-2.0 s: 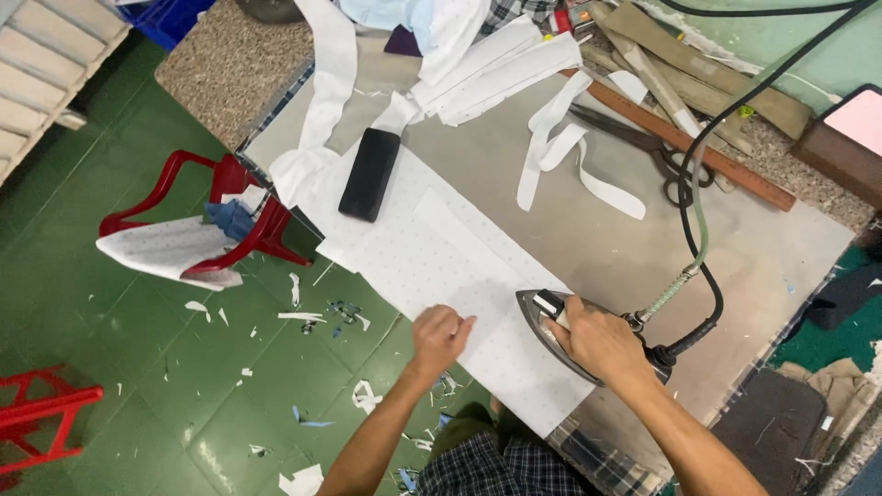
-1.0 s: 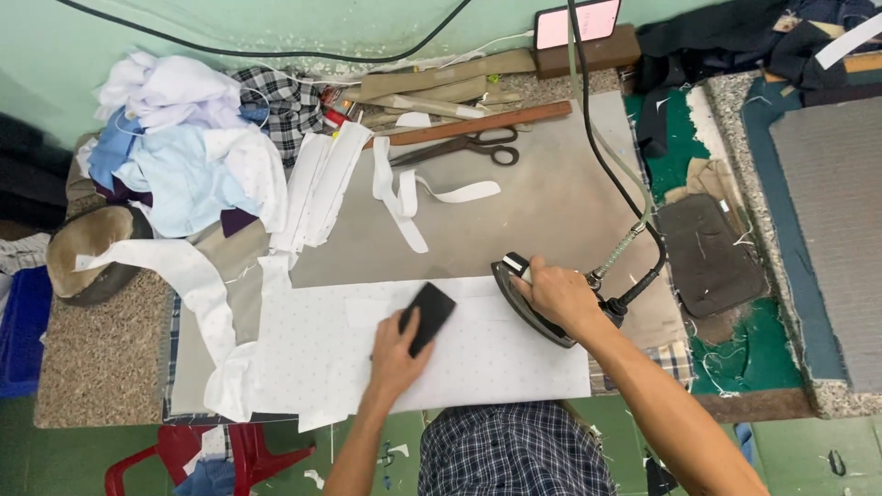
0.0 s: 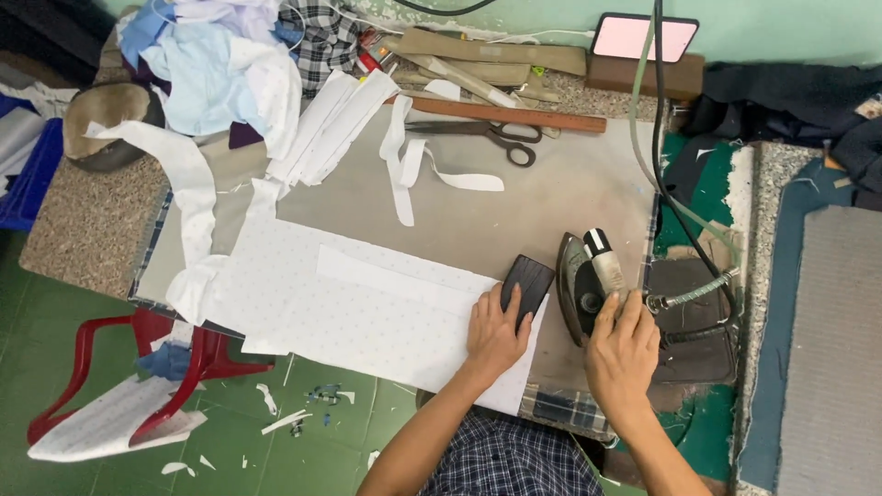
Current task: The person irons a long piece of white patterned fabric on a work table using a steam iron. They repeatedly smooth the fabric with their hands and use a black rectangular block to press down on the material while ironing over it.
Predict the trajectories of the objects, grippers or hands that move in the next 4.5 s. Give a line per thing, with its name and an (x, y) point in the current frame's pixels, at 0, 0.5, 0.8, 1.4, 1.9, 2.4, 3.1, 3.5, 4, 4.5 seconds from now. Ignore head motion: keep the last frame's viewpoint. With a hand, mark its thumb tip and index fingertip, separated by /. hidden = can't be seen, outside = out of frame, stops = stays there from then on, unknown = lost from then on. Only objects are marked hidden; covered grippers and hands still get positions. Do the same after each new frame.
steam iron: (593, 292) (596, 299) (532, 272) (418, 294) (412, 291) (403, 283) (359, 272) (314, 253) (314, 255) (328, 259)
black rectangular block: (521, 293) (518, 307) (507, 306) stops
left hand: (529, 314)/(517, 285) (495, 332)/(482, 298) (361, 336)/(338, 310) (356, 299)/(344, 268) (305, 297)/(284, 275) (322, 301)/(305, 270) (318, 296)/(306, 264) (321, 297)/(300, 266) (307, 304)/(279, 277) (398, 397)/(397, 373)
right hand: (614, 315)/(617, 294) (593, 266)/(602, 271) (507, 267)/(537, 245) (392, 292)/(414, 273) (398, 291)/(407, 260) (394, 293)/(400, 259) (345, 276)/(365, 252) (298, 251)/(321, 235) (363, 269)/(322, 246) (303, 248)/(323, 242)

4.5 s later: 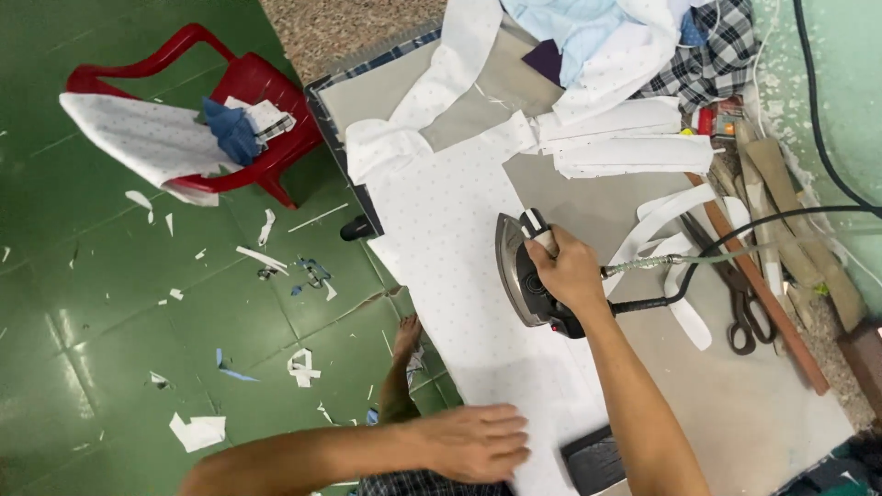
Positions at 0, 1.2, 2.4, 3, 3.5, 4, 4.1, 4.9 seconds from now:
steam iron: (540, 274) (520, 261) (525, 270) (519, 259) stops
black rectangular block: (606, 457) (606, 457) (589, 414) (594, 412) (583, 383) (574, 357) (576, 362) (582, 389)
left hand: (520, 477)/(528, 448) (569, 388)/(562, 342) (616, 429)/(605, 406) (612, 432)/(613, 397) unknown
right hand: (531, 244)/(548, 254) (502, 238)/(537, 231) (505, 238)/(536, 247) (502, 227)/(533, 234) (501, 222)/(531, 223) (495, 226)/(527, 227) stops

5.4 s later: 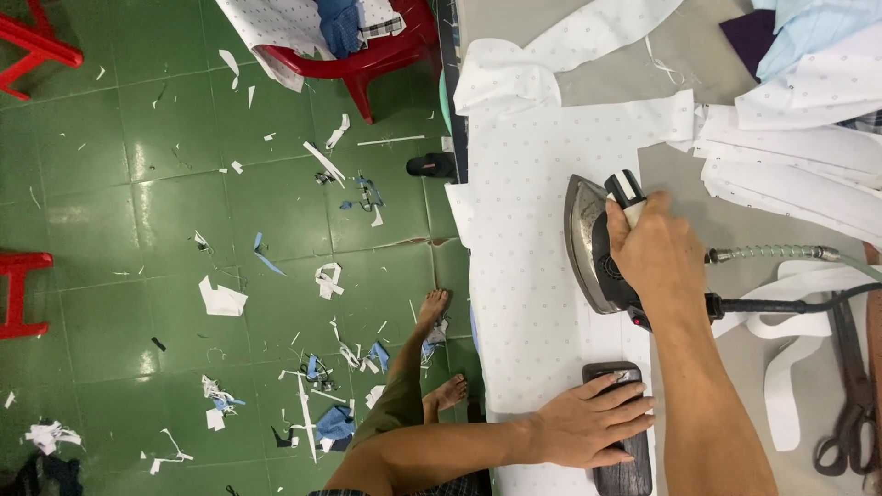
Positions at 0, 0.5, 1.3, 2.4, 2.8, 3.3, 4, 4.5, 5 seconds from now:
steam iron: (613, 248) (614, 243) (614, 239) (639, 230) (644, 251) (656, 479) outside outside outside
black rectangular block: (616, 428) (620, 427) (632, 422) (567, 341) (530, 314) (598, 281) (612, 327) (616, 332) (623, 340)
left hand: (633, 459)/(653, 420) (634, 461)/(655, 420) (644, 401)/(654, 384) (532, 357)/(580, 346) (496, 336)/(544, 311) (560, 276)/(631, 281) (591, 306)/(636, 319) (604, 314)/(642, 324) (605, 323)/(652, 335)
right hand: (612, 203)/(650, 225) (612, 202)/(649, 217) (604, 205)/(647, 217) (618, 179)/(651, 193) (622, 201)/(649, 216) (641, 443)/(660, 455) outside stops

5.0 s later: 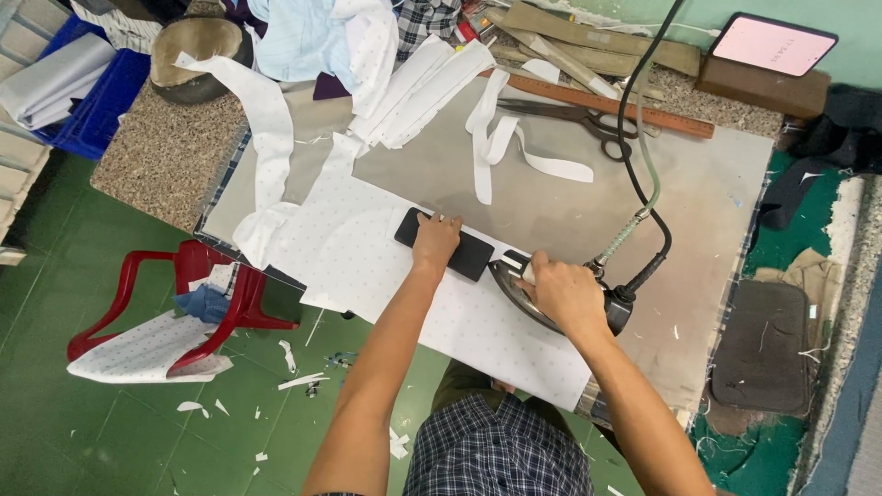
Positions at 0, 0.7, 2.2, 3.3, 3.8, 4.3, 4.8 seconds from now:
steam iron: (553, 295) (512, 273) (487, 266) (564, 299) (556, 300) (548, 294) (488, 265)
black rectangular block: (444, 244) (360, 210) (423, 234) (453, 255) (450, 257) (338, 208) (328, 201)
narrow white fabric strip: (480, 132) (480, 132) (474, 93) stops
left hand: (431, 249)/(458, 223) (348, 215)/(372, 189) (454, 176)/(458, 152) (444, 278)/(475, 242) (444, 279)/(474, 243) (356, 227)/(341, 196) (352, 221)/(331, 193)
right hand: (524, 289)/(545, 278) (492, 276)/(508, 263) (493, 237)/(506, 259) (534, 302)/(552, 282) (597, 331)/(579, 304) (525, 297)/(545, 276) (464, 274)/(483, 254)

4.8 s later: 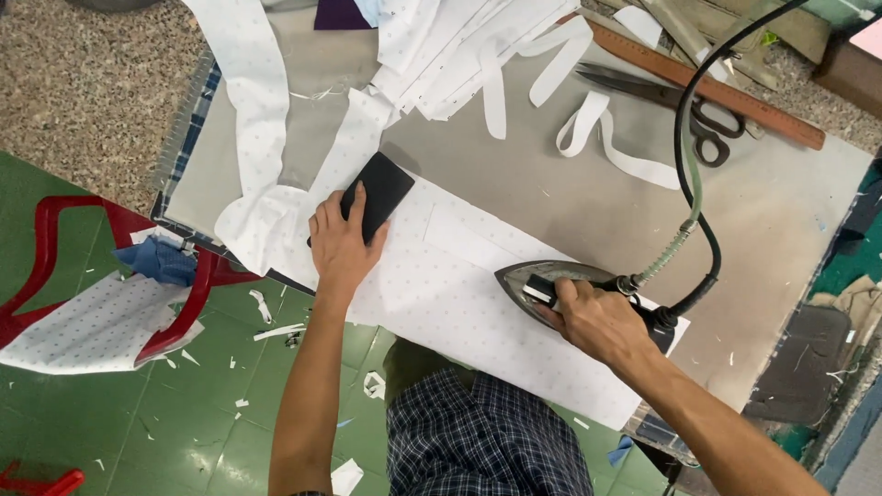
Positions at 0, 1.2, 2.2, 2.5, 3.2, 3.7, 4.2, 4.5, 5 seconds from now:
steam iron: (572, 302) (613, 349) (585, 332) (502, 297) (452, 251) stops
black rectangular block: (364, 204) (370, 231) (360, 222) (361, 217) (346, 206) stops
left hand: (388, 222)/(362, 186) (516, 315)/(509, 271) (391, 226)/(357, 183) (391, 227)/(359, 183) (364, 208)/(340, 187) stops
right hand: (541, 309)/(564, 286) (588, 335)/(609, 322) (573, 326)/(599, 298) (485, 293)/(509, 259) (420, 245)/(446, 215) (426, 244)/(448, 224) stops

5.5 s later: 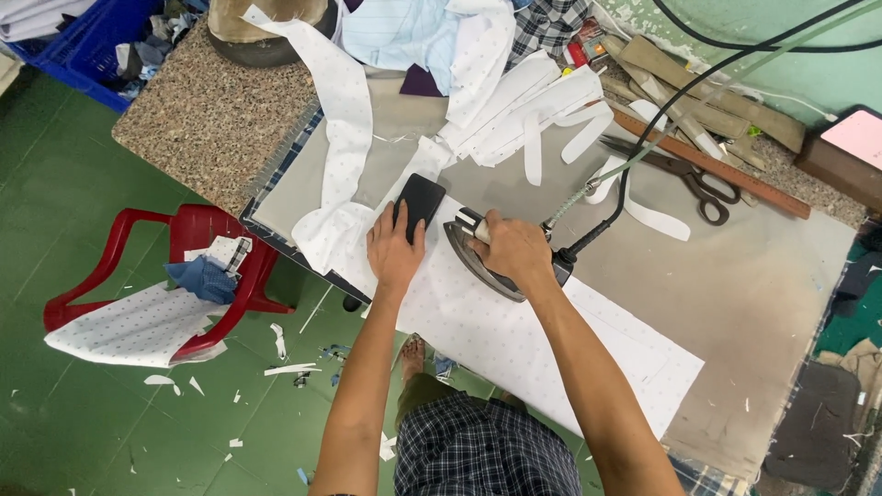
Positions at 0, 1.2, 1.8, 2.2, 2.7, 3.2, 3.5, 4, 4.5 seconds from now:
steam iron: (496, 255) (495, 255) (507, 263) (608, 333) (653, 354) stops
black rectangular block: (413, 215) (410, 215) (412, 214) (497, 255) (526, 273) stops
left hand: (421, 221)/(405, 202) (421, 222)/(404, 202) (434, 230)/(407, 201) (488, 275)/(524, 243) (514, 286)/(554, 264) stops
right hand: (474, 246)/(492, 233) (473, 246)/(490, 233) (485, 252)/(502, 243) (586, 328)/(601, 314) (630, 349)/(645, 340) stops

